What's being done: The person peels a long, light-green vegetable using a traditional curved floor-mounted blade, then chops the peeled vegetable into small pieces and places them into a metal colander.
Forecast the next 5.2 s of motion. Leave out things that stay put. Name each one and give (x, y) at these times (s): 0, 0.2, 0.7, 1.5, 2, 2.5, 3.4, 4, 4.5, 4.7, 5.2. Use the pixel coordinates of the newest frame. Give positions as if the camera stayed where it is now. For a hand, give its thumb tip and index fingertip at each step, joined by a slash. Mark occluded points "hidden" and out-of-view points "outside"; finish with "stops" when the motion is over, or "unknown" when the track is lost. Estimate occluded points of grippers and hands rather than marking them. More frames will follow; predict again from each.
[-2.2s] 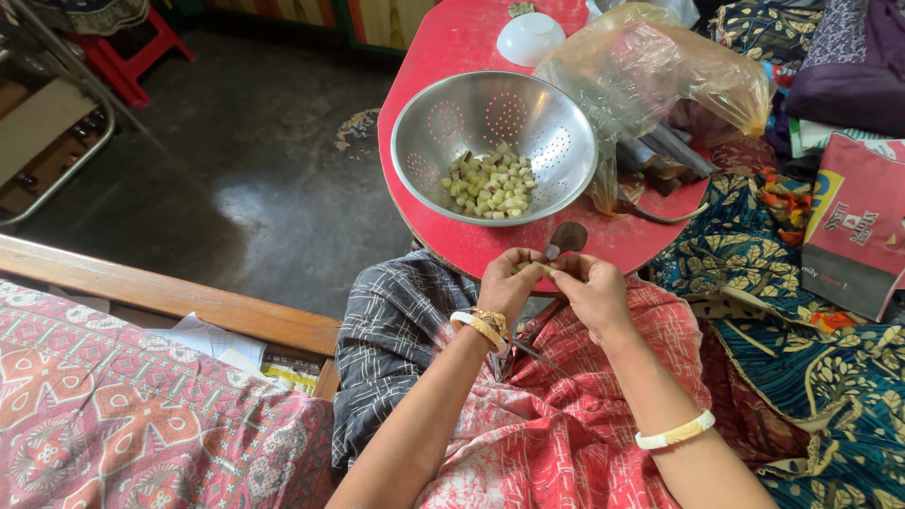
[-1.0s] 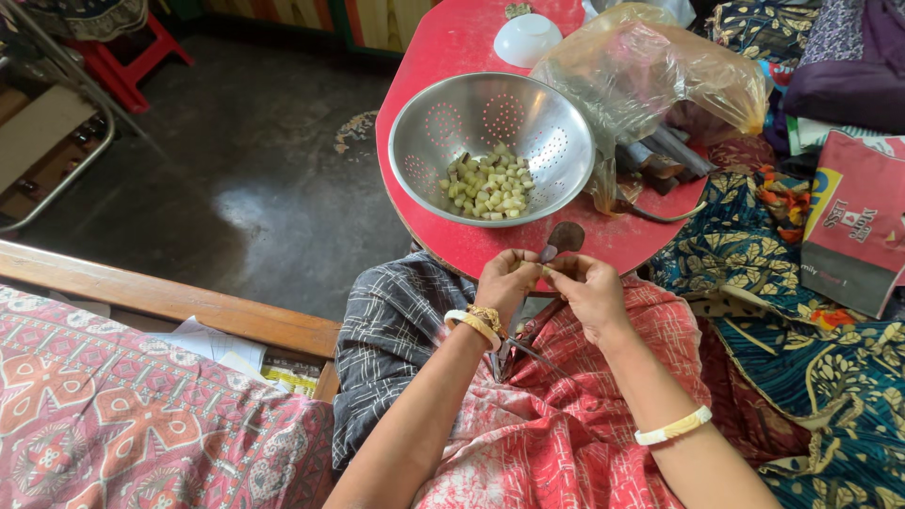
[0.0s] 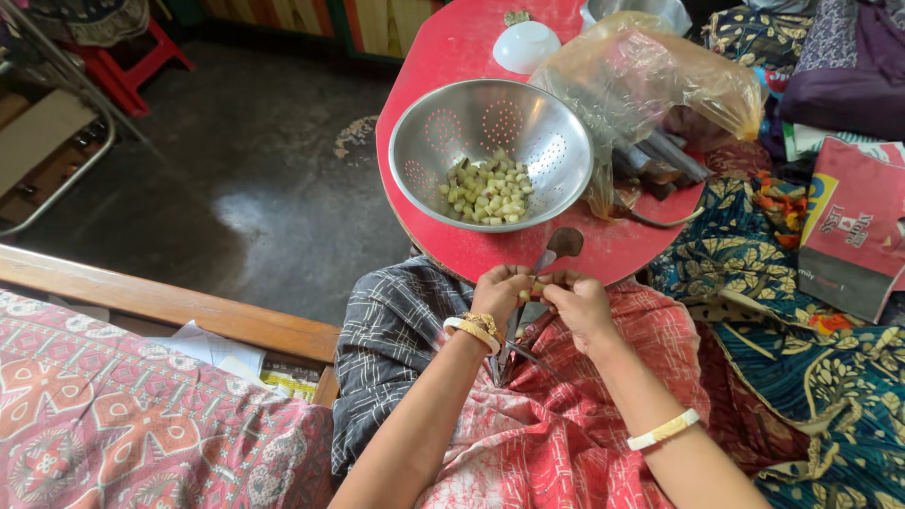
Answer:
left hand: (527, 279)/(528, 274) (533, 279)/(530, 271) (537, 274)/(530, 265) (535, 275)/(526, 267) (534, 275)/(523, 266) (516, 271)/(508, 268) (527, 196)/(521, 187) (532, 278)/(532, 273) (529, 281)/(526, 277) (521, 289)/(521, 287) (528, 271)/(530, 269)

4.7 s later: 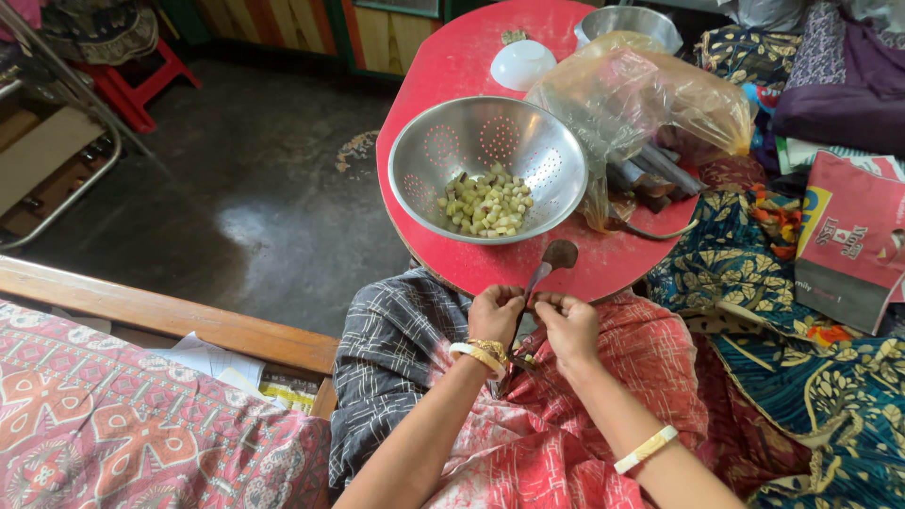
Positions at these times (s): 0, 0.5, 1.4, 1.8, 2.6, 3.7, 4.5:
left hand: (518, 298)/(518, 296) (524, 280)/(526, 279) (522, 290)/(518, 290) (513, 278)/(522, 280) (519, 291)/(515, 295) (528, 285)/(524, 284) (499, 204)/(500, 212)
right hand: (538, 301)/(536, 295) (539, 290)/(538, 283) (537, 293)/(536, 288) (542, 291)/(539, 285) (541, 298)/(540, 291) (542, 289)/(547, 282) (546, 326)/(541, 318)

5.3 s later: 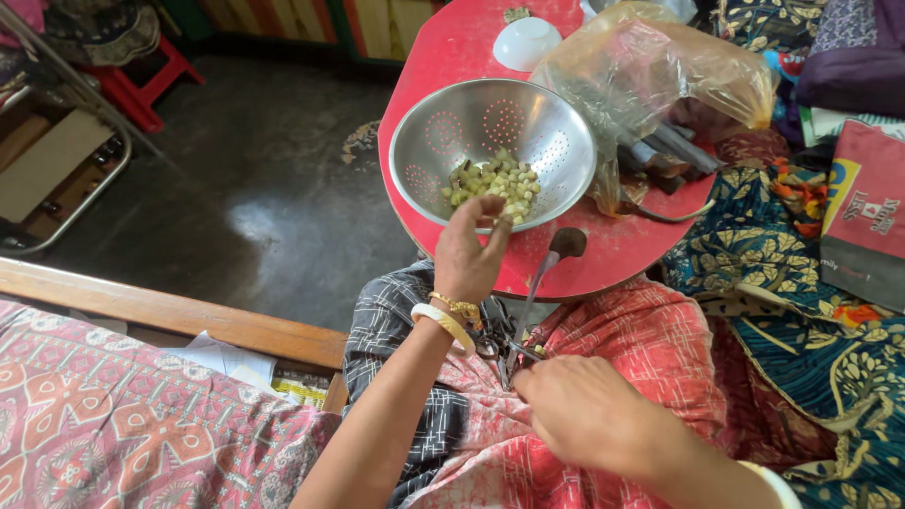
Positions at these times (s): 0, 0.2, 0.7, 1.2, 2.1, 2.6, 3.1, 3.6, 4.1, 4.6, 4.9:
long purple-skinned vegetable stalk: hidden hidden hidden hidden hidden hidden (625, 174) (747, 213) (603, 339) (707, 324) (628, 367)
thin curved dark stem: (670, 219) (670, 219) (670, 219) (625, 205) hidden hidden (640, 231) stops
left hand: (507, 220)/(497, 204) (524, 237)/(515, 226) (528, 292)/(519, 288) (537, 310)/(524, 308) (540, 328)/(533, 323) (535, 333)/(527, 327) (535, 332)/(528, 326) (531, 316)/(526, 310) (514, 299)/(511, 295) (512, 298)/(509, 296) (518, 305)/(518, 285)
right hand: (540, 409)/(540, 400) (534, 409)/(550, 396) (635, 233)/(646, 201) (645, 213)/(655, 207) (635, 214)/(635, 203) (614, 207)/(615, 197) (648, 200)/(657, 186) outside/(868, 181) (646, 216)/(627, 214) (644, 209)/(612, 222) (565, 279)/(540, 290)

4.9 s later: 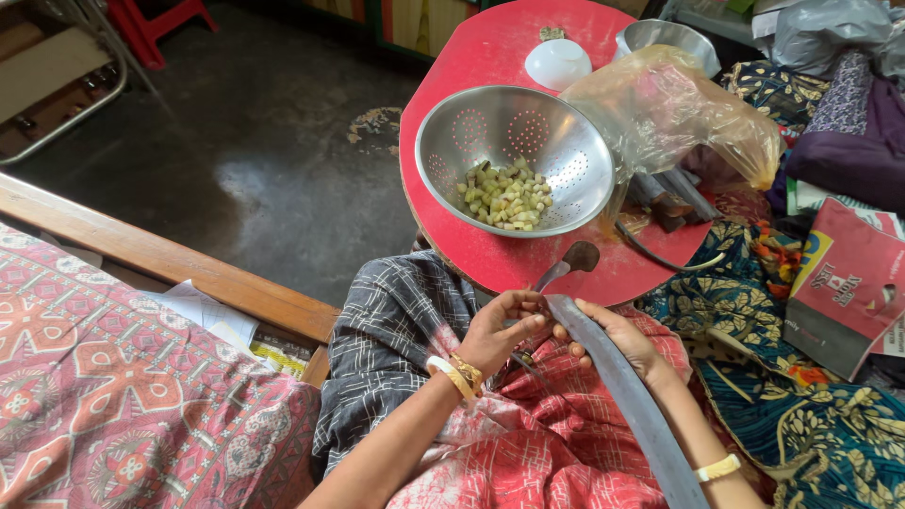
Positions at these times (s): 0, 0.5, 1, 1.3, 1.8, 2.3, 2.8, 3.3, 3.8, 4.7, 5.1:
long purple-skinned vegetable stalk: (629, 396) (609, 400) (631, 364) (646, 342) (656, 343) (653, 359) (653, 359) (642, 402) (634, 413) (634, 405) (644, 341)
left hand: (540, 317)/(540, 299) (525, 319)/(528, 310) (526, 314)/(523, 304) (529, 306)/(530, 289) (532, 301)/(532, 294) (525, 321)/(519, 313) (521, 309)/(513, 302) (528, 313)/(520, 306) (527, 321)/(518, 313) (561, 388)/(559, 377) (532, 373)/(532, 365)
right hand: (583, 302)/(555, 308) (561, 313)/(538, 328) (554, 319)/(546, 309) (561, 316)/(551, 296) (560, 308)/(557, 288) (547, 326)/(544, 309) (544, 312)/(545, 299) (553, 325)/(556, 337) (565, 321)/(554, 345) (596, 304)/(581, 323) (649, 257)/(634, 266)

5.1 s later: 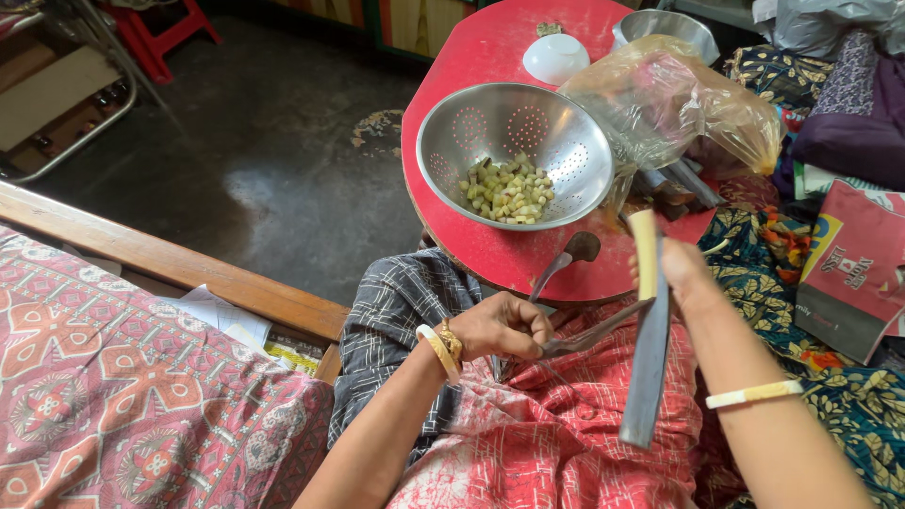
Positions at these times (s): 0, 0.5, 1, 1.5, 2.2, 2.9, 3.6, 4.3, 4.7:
long purple-skinned vegetable stalk: (651, 325) (679, 293) (608, 298) (607, 297) (637, 293) (667, 285) (640, 281) (668, 282) (688, 280)
purple peel strip: (594, 334) (599, 318) (591, 301) (568, 315) (577, 325) (555, 322) (557, 336) (547, 333) (539, 329)
left hand: (537, 357)/(536, 350) (532, 319)/(531, 319) (575, 326)/(579, 302) (569, 325)/(565, 323) (565, 325)/(549, 336) (528, 318)/(520, 326) (571, 340)/(547, 339) (537, 331)/(515, 339) (526, 327)/(507, 338)
right hand: (651, 241)/(637, 251) (707, 204)/(692, 209) (638, 204)/(617, 210) (661, 205)/(626, 212) (674, 261)/(651, 262) (724, 254)/(703, 249) (666, 249)/(655, 249) (719, 253)/(700, 257) (743, 258)/(728, 253)

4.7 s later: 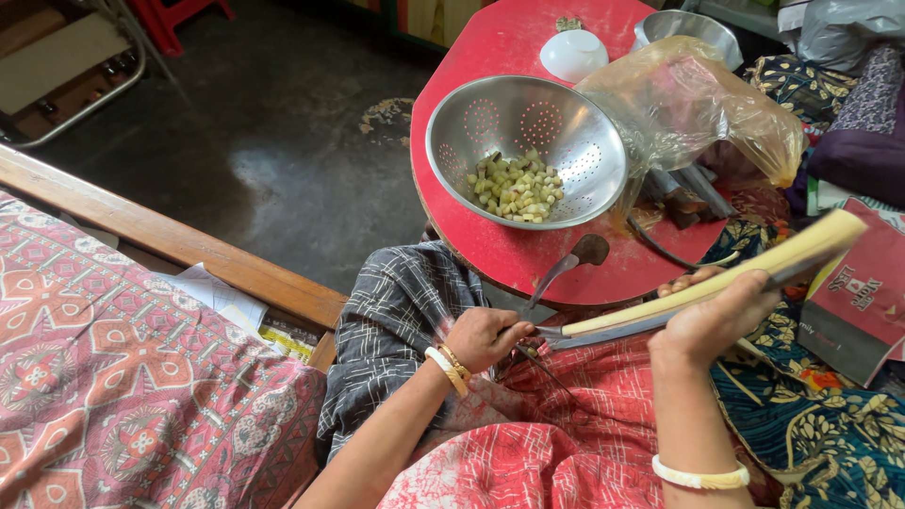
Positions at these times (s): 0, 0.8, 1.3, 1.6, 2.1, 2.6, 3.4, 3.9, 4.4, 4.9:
long purple-skinned vegetable stalk: (703, 294) (711, 299) (604, 393) (614, 407) (617, 408) (620, 409) (605, 402) (610, 383) (650, 366) (681, 361)
purple peel strip: hidden hidden hidden hidden hidden hidden hidden (567, 303) (594, 315) (588, 307)
left hand: (531, 329)/(511, 338) (505, 323)/(489, 332) (529, 312)/(516, 310) (539, 297)/(531, 292) (544, 302)/(540, 295) (544, 300)/(541, 295) (548, 297)/(540, 291) (546, 297)/(537, 292) stops
right hand: (764, 276)/(748, 269) (785, 269)/(749, 270) (599, 319)/(570, 330) (596, 335)/(566, 344) (597, 339)/(573, 348) (599, 339)/(571, 348) (587, 322)/(567, 336) (610, 314)/(589, 324) (679, 309)/(658, 319) (720, 305)/(688, 302)

